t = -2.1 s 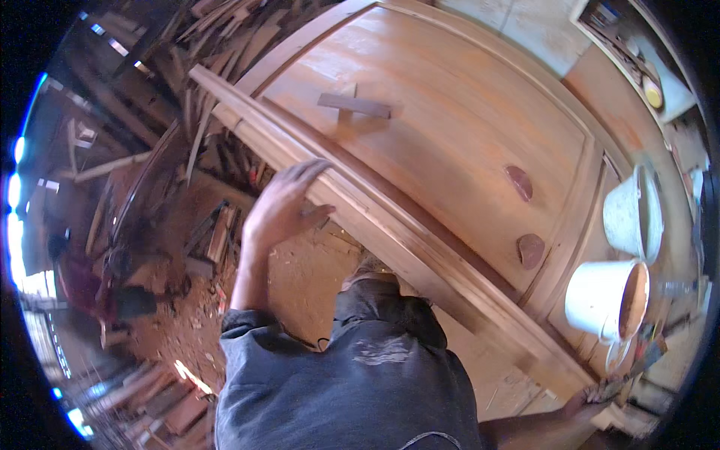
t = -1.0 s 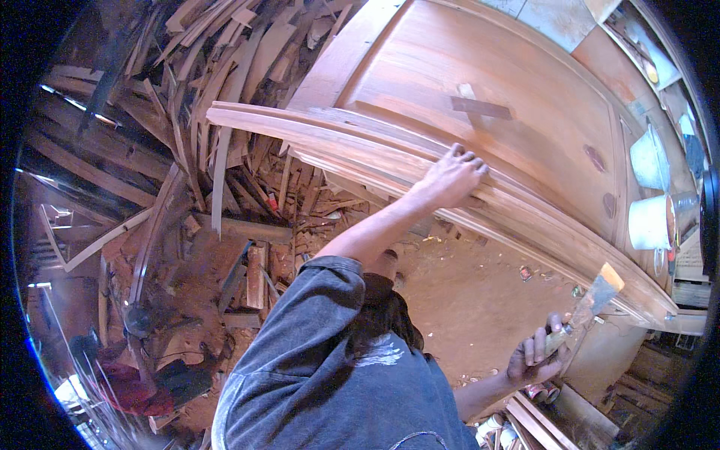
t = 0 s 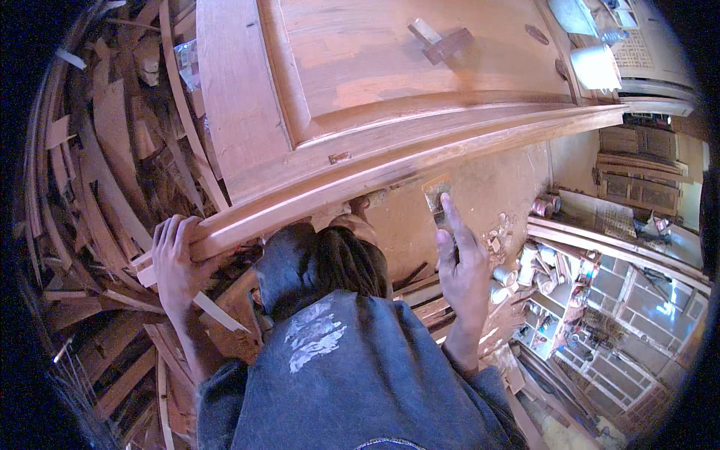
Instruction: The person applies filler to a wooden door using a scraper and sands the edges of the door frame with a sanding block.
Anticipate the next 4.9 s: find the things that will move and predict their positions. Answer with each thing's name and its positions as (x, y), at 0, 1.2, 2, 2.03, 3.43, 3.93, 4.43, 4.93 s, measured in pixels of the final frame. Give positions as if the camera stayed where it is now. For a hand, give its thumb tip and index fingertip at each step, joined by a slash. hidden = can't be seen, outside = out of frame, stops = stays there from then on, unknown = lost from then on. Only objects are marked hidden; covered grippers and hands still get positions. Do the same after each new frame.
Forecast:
metal putty scraper: (443, 218) (409, 209) (382, 218) (381, 214) (411, 244) (397, 257) (386, 209) (396, 220)
left hand: (223, 252)/(195, 221) (234, 248)/(206, 213) (238, 244)/(206, 208) (238, 244)/(206, 208) (301, 253)/(280, 237) (333, 243)/(324, 233) (258, 274)/(254, 275) (252, 288)/(250, 285)
right hand: (438, 234)/(449, 197) (406, 227)/(410, 188) (380, 235)/(380, 198) (378, 234)/(379, 197) (421, 267)/(405, 233) (414, 280)/(388, 247) (386, 228)/(388, 191) (406, 241)/(398, 206)

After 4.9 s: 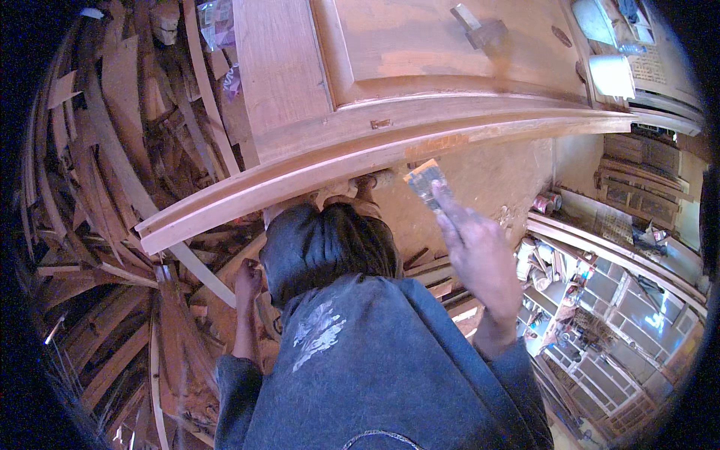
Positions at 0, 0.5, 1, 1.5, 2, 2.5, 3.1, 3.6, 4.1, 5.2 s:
metal putty scraper: (434, 198) (484, 222) (457, 247) (442, 228) (448, 164) (508, 166) (448, 173) (434, 187) (423, 194) (525, 155)
left hand: (255, 268)/(253, 264) (282, 241)/(275, 249) (409, 219)/(405, 202) (371, 223)/(363, 212) (271, 238)/(269, 242) (269, 248)/(265, 250) (249, 227)/(249, 234) (247, 228)/(249, 233) (251, 224)/(251, 231) (277, 239)/(281, 248)
right hand: (444, 220)/(437, 183) (501, 209)/(467, 186) (479, 246)/(443, 218) (447, 244)/(434, 205) (487, 183)/(454, 157) (515, 186)/(508, 149) (449, 195)/(453, 160) (430, 206)/(436, 168) (420, 214)/(424, 174) (536, 171)/(524, 140)

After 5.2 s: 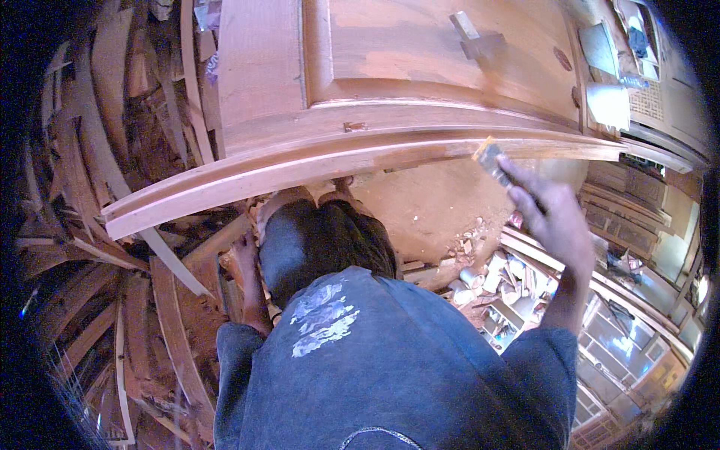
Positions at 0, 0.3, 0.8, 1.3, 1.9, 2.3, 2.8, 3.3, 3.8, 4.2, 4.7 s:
metal putty scraper: (502, 174) (406, 206) (385, 189) (412, 183) (432, 184) (381, 179) (513, 148) (398, 201) (509, 181) (417, 164) (508, 160)
left hand: (244, 231)/(248, 240) (233, 212)/(239, 224) (215, 218)/(217, 232) (222, 221)/(226, 229) (231, 218)/(234, 226) (236, 218)/(240, 229) (240, 238)/(247, 245) (218, 201)/(225, 212) (227, 205)/(227, 214) (227, 212)/(235, 223) (239, 227)/(245, 235)
right hand: (511, 192)/(502, 159) (409, 227)/(411, 186) (386, 217)/(394, 178) (411, 207)/(422, 170) (430, 205)/(438, 173) (417, 195)/(396, 174) (526, 166)/(514, 140) (424, 234)/(400, 191) (511, 201)/(506, 180) (443, 176)/(442, 167) (520, 173)/(510, 153)

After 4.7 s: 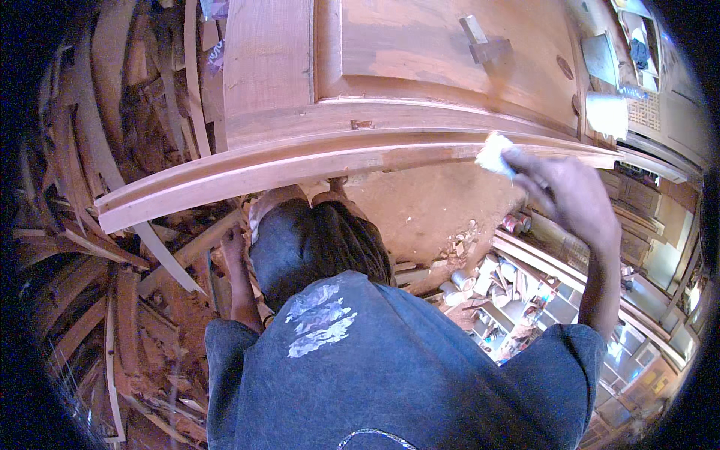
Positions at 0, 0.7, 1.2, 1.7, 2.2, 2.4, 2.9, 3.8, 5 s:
metal putty scraper: (510, 165) (495, 190) (417, 187) (410, 189) (392, 208) (391, 199) (505, 152) (448, 191) (512, 162)
left hand: (234, 223)/(240, 232) (222, 219)/(227, 229) (211, 203)/(215, 213) (221, 207)/(225, 220) (224, 200)/(228, 214) (223, 198)/(227, 212) (236, 223)/(241, 230) (221, 202)/(226, 217) (241, 222)/(247, 231)
right hand: (521, 179)/(512, 158) (497, 213)/(494, 170) (414, 208)/(424, 174) (404, 215)/(414, 177) (388, 230)/(397, 188) (405, 228)/(395, 192) (513, 168)/(506, 155) (445, 208)/(452, 176) (521, 183)/(512, 158)

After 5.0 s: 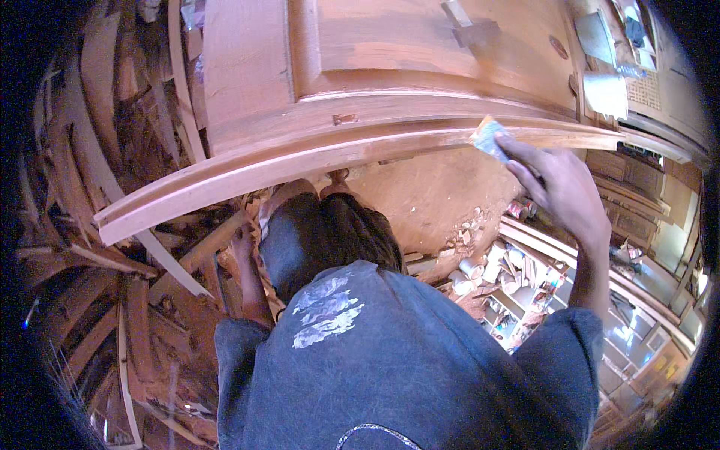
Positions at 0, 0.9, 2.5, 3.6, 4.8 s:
metal putty scraper: (504, 150) (388, 224) (352, 199) (371, 202) (370, 199)
left hand: (242, 220)/(249, 229) (208, 209)/(215, 217) (214, 204)/(219, 208) (220, 205)/(225, 210) (223, 205)/(228, 216)
right hand: (515, 171)/(505, 146) (375, 245)/(391, 208) (349, 226)/(355, 180) (362, 215)/(382, 182) (373, 225)/(374, 181)

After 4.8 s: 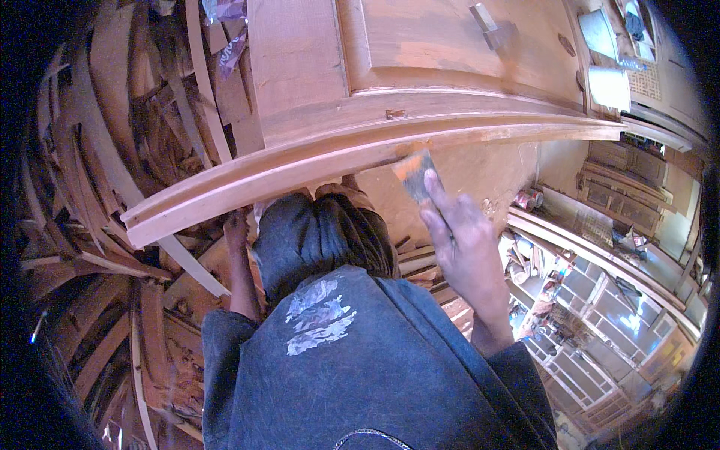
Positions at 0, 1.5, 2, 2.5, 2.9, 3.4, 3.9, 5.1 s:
metal putty scraper: (425, 191) (417, 185) (441, 182) (417, 170) (481, 155) (408, 179) (400, 184) (429, 180)
left hand: (241, 207)/(246, 218) (233, 208)/(241, 217) (243, 209)/(247, 209) (244, 209)/(252, 219) (256, 219)/(262, 230) (243, 200)/(248, 204) stops
right hand: (428, 216)/(430, 174) (418, 207)/(422, 167) (435, 198)/(444, 158) (440, 187)/(419, 155) (492, 170)/(478, 140) (402, 198)/(415, 153) (396, 204)/(407, 160) (426, 198)/(437, 158)

